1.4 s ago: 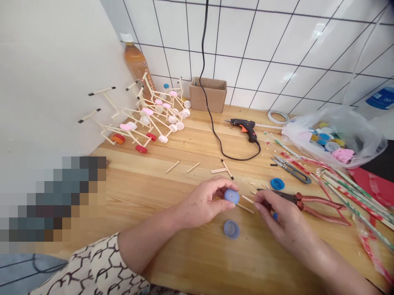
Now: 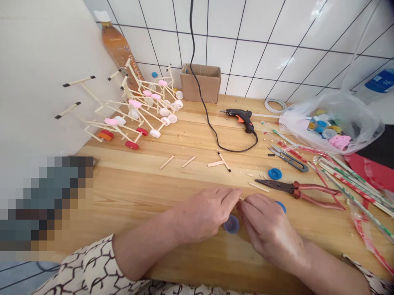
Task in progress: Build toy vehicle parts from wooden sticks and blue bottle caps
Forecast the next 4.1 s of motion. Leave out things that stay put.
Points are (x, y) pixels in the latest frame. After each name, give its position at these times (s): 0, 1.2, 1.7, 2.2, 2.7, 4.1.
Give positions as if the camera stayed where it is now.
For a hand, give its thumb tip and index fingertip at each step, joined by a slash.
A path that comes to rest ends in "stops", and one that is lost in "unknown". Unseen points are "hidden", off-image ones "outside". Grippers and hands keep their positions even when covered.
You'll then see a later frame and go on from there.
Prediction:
left hand: (220, 210)/(243, 195) (238, 216)/(239, 196) (237, 210)/(250, 193) (241, 214)/(243, 184) (243, 206)/(244, 192) (241, 201)/(240, 193)
right hand: (246, 212)/(239, 221) (244, 199)/(244, 208) (243, 199)/(241, 207) (247, 200)/(243, 206) (249, 198)/(246, 203) (252, 208)/(242, 206)

